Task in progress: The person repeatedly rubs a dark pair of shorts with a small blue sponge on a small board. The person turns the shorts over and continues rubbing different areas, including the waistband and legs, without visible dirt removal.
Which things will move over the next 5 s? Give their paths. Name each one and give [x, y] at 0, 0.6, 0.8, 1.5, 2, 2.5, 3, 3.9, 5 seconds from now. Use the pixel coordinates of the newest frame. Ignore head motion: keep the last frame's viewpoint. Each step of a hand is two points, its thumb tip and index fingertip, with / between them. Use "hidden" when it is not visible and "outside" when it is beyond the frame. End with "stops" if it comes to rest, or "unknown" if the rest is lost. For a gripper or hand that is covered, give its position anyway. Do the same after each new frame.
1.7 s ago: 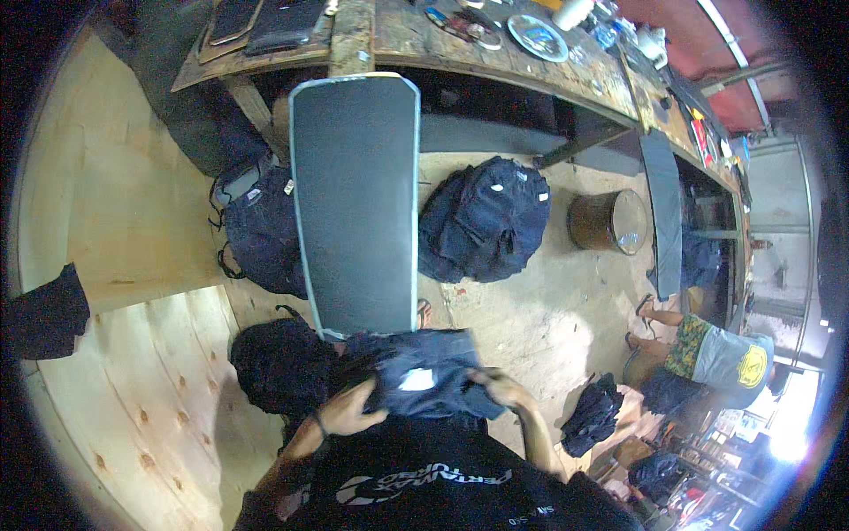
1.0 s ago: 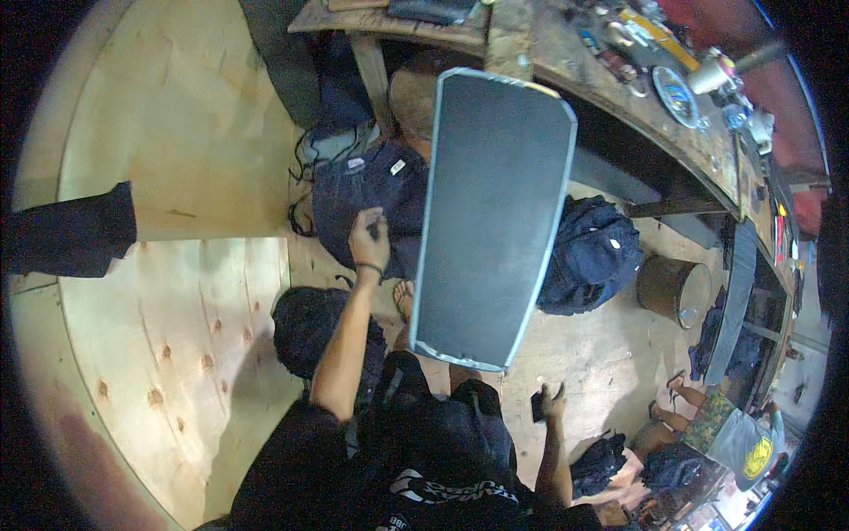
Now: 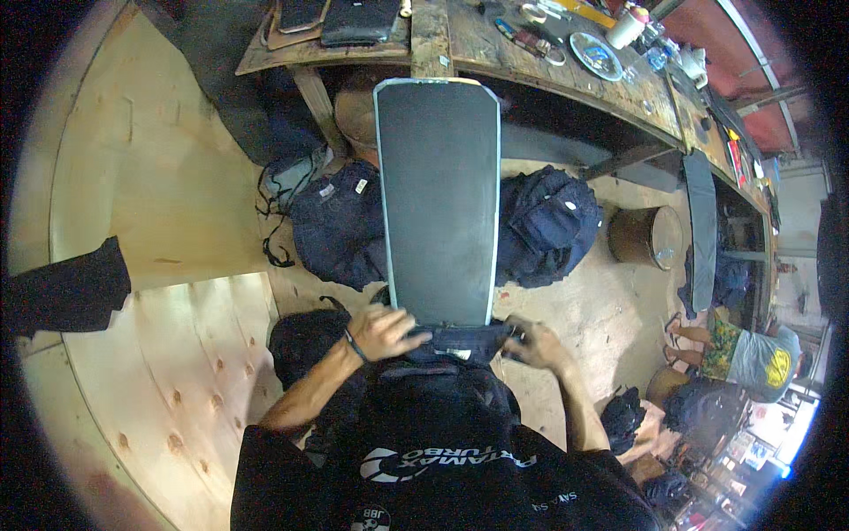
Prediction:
small blue sponge: hidden [510, 244] [491, 233] [454, 254] [420, 190] [430, 210] [461, 186] [488, 149] [498, 112]
dark denim shorts with DIOR print: [451, 345] [433, 216] [428, 193] [436, 191] [424, 177] [429, 172] [433, 174] [433, 210] [438, 156]
left hand: [426, 326]/[399, 320] [486, 209]/[477, 152] [486, 169]/[477, 126] [460, 165]/[463, 133] [465, 152]/[445, 127] [470, 141]/[441, 126] [464, 138]/[436, 123] [409, 232]/[382, 220] [464, 125]/[417, 70]
right hand: [498, 329]/[499, 312] [494, 234]/[517, 248] [483, 217]/[509, 227] [438, 254]/[461, 222] [407, 197]/[417, 171] [423, 232]/[427, 209] [435, 268]/[445, 241] [465, 169]/[497, 143] [467, 109]/[487, 97]

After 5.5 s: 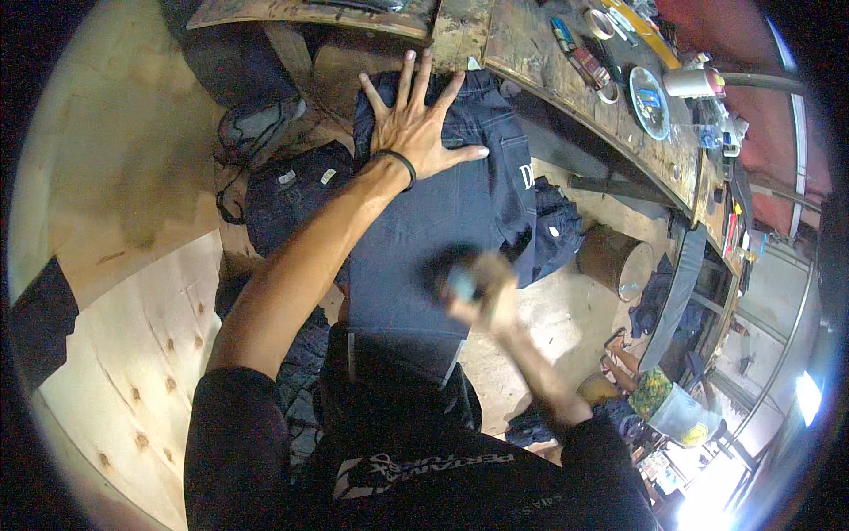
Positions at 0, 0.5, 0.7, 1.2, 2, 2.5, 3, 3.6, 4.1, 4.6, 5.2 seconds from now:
small blue sponge: [459, 283] [416, 324] [415, 273] [390, 260] [511, 205] [418, 402] [417, 332] [387, 269] [399, 307] [392, 283] [377, 323]
dark denim shorts with DIOR print: [435, 206] [431, 207] [429, 207] [442, 202] [430, 205] [360, 349] [404, 211] [404, 208] [408, 213] [402, 215] [411, 305]
right hand: [438, 295]/[453, 282] [405, 312]/[423, 293] [393, 310]/[414, 290] [370, 309]/[394, 291] [500, 176]/[517, 176] [422, 371]/[458, 345] [406, 351]/[428, 322] [371, 308]/[378, 273] [393, 336]/[396, 300] [385, 314]/[399, 274] [346, 306]/[370, 265]

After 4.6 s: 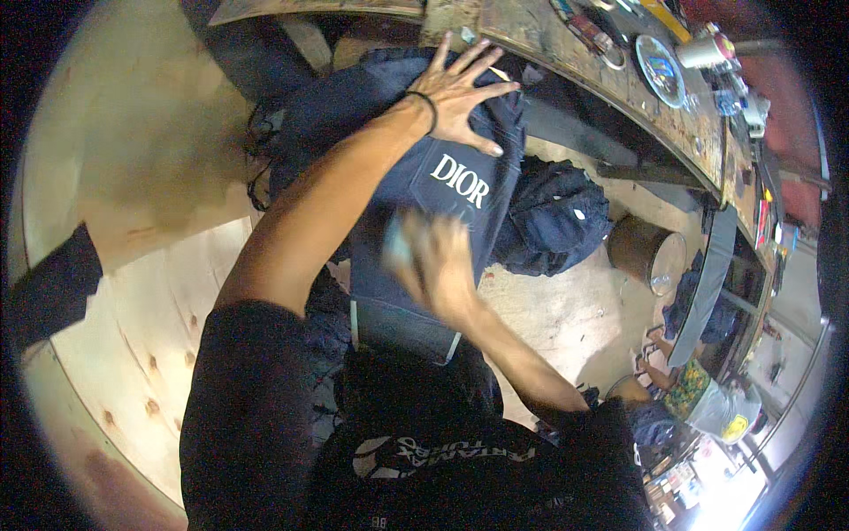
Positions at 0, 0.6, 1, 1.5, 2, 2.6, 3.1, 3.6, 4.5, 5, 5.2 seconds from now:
small blue sponge: [398, 242] [383, 285] [416, 252] [503, 77] [515, 71] [395, 271] [427, 271] [419, 207] [493, 305] [483, 352] [480, 364]
dark denim shorts with DIOR print: [411, 179] [399, 282] [381, 277] [435, 157] [430, 162] [442, 157] [447, 167] [440, 167] [417, 307] [561, 332] [572, 259]
left hand: [490, 153]/[516, 84] [358, 294]/[355, 276] [392, 249]/[356, 218] [450, 139]/[416, 108] [428, 119]/[421, 62] [465, 110]/[406, 36] [463, 111]/[404, 54] [470, 108]/[411, 50] [383, 307]/[368, 269] [533, 321]/[543, 270] [466, 287]/[463, 249]
right hand: [390, 274]/[404, 232] [354, 268]/[377, 225] [373, 240]/[421, 203] [487, 75]/[520, 67] [487, 75]/[532, 68] [392, 250]/[395, 210] [414, 280]/[420, 232] [410, 250]/[423, 218] [485, 281]/[483, 277] [585, 322]/[584, 321] [554, 286]/[571, 293]

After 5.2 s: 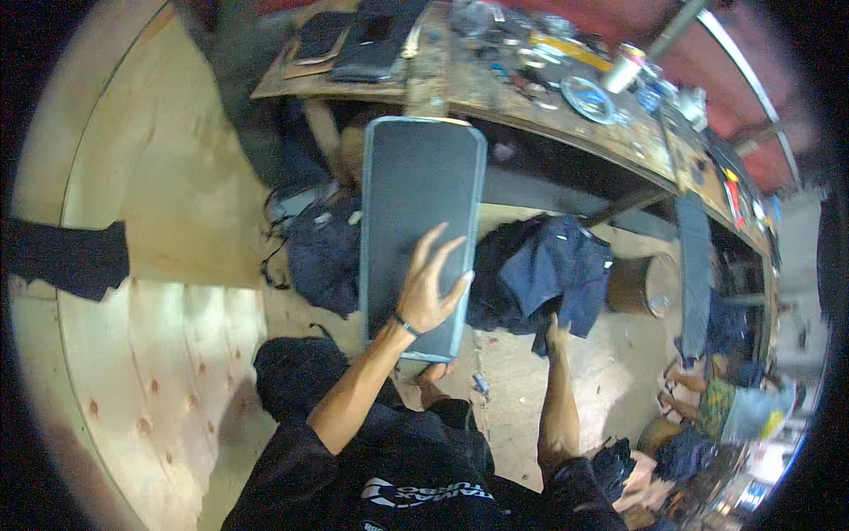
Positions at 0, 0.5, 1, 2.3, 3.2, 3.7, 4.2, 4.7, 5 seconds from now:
small blue sponge: [490, 394] [488, 434] [465, 399] [471, 303] [473, 298] [402, 299] [422, 270] [407, 299] [437, 283]
dark denim shorts with DIOR print: [554, 272] [536, 241] stops
dark denim shorts with DIOR print: [325, 255] [356, 259] [418, 395] [405, 277] [413, 274] [418, 271] [419, 276] [419, 273] [408, 271]
left hand: [456, 276]/[449, 243] [346, 257]/[341, 241] [397, 399]/[388, 385] [424, 259]/[420, 245] [431, 238]/[452, 201] [431, 240]/[438, 167] [432, 242]/[441, 175] [432, 239]/[437, 178] [430, 242]/[404, 185]
right hand: [549, 313]/[568, 321] [481, 415]/[486, 413] [454, 409]/[460, 395] [456, 293]/[467, 305] [456, 292]/[475, 307] [387, 306]/[403, 260] [405, 326]/[406, 297] [396, 326]/[400, 295] [420, 285]/[440, 251]

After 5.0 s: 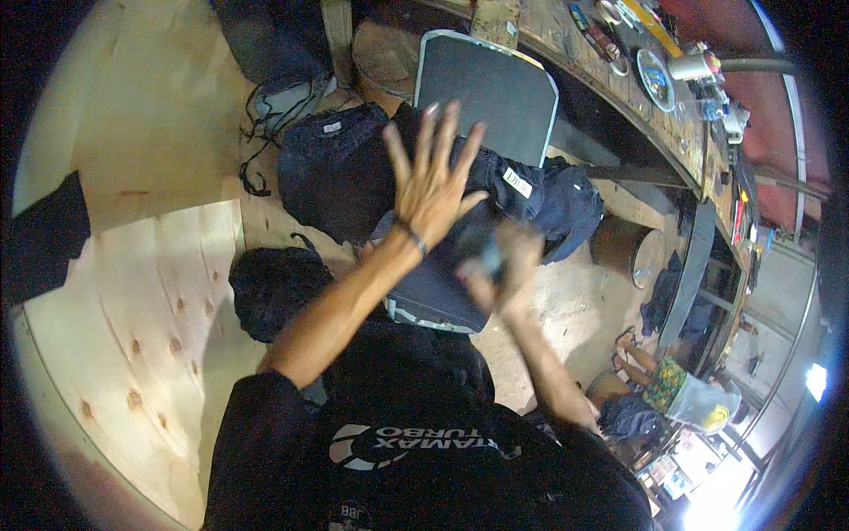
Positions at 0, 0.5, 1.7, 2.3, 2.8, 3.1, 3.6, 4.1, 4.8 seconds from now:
small blue sponge: [486, 256] [335, 181] [482, 264] [455, 253] [426, 243] [460, 178] [530, 192] [501, 276] [486, 327]
dark denim shorts with DIOR print: [444, 226] [475, 246] [483, 175] [480, 174] [483, 168] [485, 168] [477, 170] [458, 212] [438, 263]
left hand: [474, 195]/[464, 128] [353, 246]/[336, 225] [506, 135]/[485, 64] [515, 134]/[502, 69] [519, 137]/[532, 87] [519, 139]/[524, 77] [516, 133]/[519, 75] [400, 237]/[394, 229] [394, 278]/[382, 261]
right hand: [462, 252]/[496, 221] [336, 219]/[362, 169] [474, 242]/[488, 224] [437, 263]/[452, 245] [405, 252]/[424, 235] [427, 222]/[445, 195] [507, 189]/[532, 166] [494, 267]/[504, 248] [471, 303]/[483, 299]

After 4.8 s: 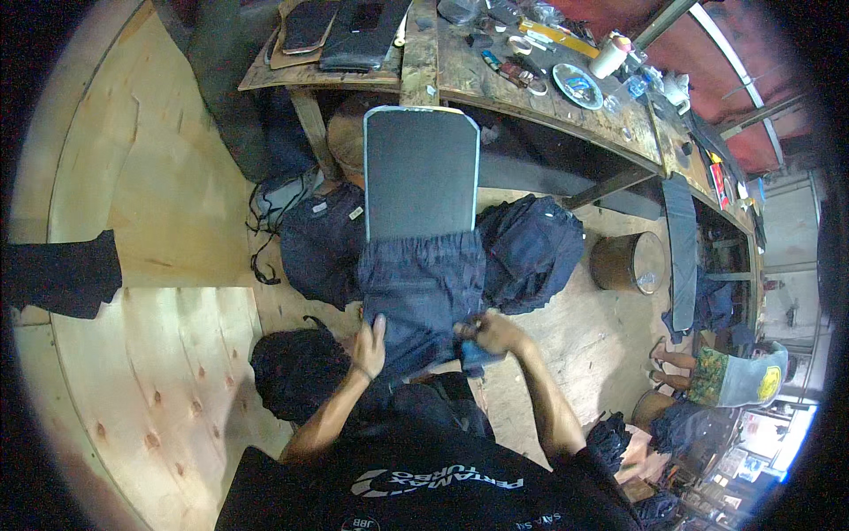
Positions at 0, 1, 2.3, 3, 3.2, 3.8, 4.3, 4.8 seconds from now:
small blue sponge: [476, 350] [438, 264] [389, 302] [420, 296] [426, 289] [466, 197] [313, 238] [462, 145]
dark denim shorts with DIOR print: [418, 299] [390, 222] hidden hidden [397, 228] [393, 237] [429, 277] [416, 228]
left hand: [379, 314]/[371, 306] [453, 213]/[446, 156] unknown
right hand: [454, 328]/[470, 328] [428, 243]/[451, 233] [399, 320]/[394, 287] [418, 327]/[417, 291] [430, 315]/[432, 280] [444, 228]/[469, 197] [318, 274]/[332, 233] [454, 152]/[478, 135]

